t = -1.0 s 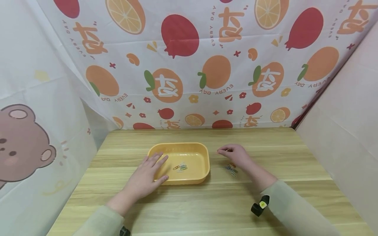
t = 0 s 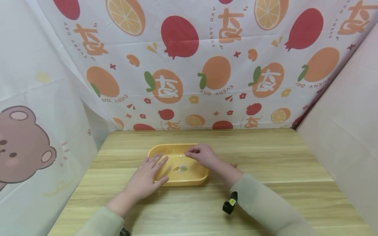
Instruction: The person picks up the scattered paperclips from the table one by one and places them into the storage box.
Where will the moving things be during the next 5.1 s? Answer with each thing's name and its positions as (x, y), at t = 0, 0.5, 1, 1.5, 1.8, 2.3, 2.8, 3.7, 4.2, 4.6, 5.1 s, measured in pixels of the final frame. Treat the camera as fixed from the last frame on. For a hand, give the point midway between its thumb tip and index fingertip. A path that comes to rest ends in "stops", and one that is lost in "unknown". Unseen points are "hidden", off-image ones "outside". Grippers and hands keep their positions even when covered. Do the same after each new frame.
pinkish red paperclip: (185, 155) (179, 164) (178, 168) stops
right hand: (175, 156) (169, 165) (169, 170) (169, 169) (169, 165) (174, 157) (186, 152) (223, 160) (229, 162) (226, 164) (227, 165)

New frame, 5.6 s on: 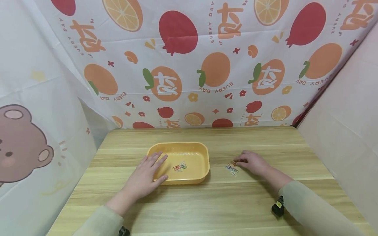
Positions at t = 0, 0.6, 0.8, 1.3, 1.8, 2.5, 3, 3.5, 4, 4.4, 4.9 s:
red paperclip: (235, 164) (235, 164) (235, 164) (235, 164) (235, 165) (234, 163) (228, 157) (214, 152) (198, 151) (187, 153) (181, 156)
right hand: (225, 163) (226, 164) (226, 166) (227, 167) (227, 167) (226, 164) (219, 158) (205, 154) (188, 152) (179, 153) (173, 158)

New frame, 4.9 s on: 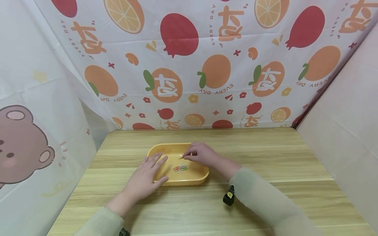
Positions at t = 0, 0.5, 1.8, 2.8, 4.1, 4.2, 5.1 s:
right hand: (173, 159) (172, 162) (172, 161) (179, 151) (221, 159) (222, 159) (223, 164)

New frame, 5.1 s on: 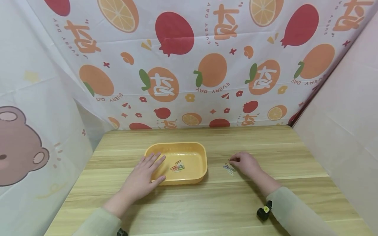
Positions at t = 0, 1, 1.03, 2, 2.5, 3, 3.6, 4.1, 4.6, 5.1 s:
orange-red paperclip: (229, 162) (229, 162) (229, 162) (229, 163) (230, 162) (228, 158) (218, 149) (199, 146) (184, 149) (180, 157)
right hand: (220, 163) (222, 164) (222, 164) (220, 164) (221, 162) (220, 159) (208, 150) (189, 147) (174, 150) (169, 159)

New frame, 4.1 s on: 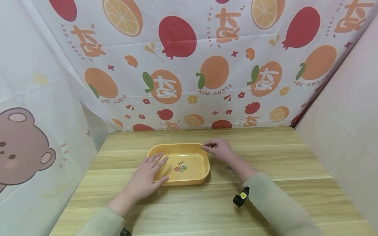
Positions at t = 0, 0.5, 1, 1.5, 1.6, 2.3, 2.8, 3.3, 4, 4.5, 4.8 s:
orange-red paperclip: (201, 147) (186, 150) (182, 157) (187, 168) stops
right hand: (192, 148) (176, 150) (172, 160) (178, 170) (179, 170) (179, 170) (177, 164) (187, 151) (212, 159) (224, 167) (225, 169)

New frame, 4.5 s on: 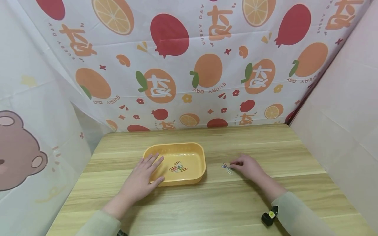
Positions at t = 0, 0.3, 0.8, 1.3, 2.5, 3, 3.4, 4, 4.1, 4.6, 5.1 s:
blue paperclip: (229, 168) (229, 168) (229, 168) (229, 168) (230, 167) (230, 168) (230, 168) (229, 165) (228, 163) (216, 155) (197, 150)
right hand: (220, 166) (221, 168) (221, 169) (222, 169) (223, 170) (223, 170) (223, 169) (221, 166) (220, 165) (206, 157) (187, 151)

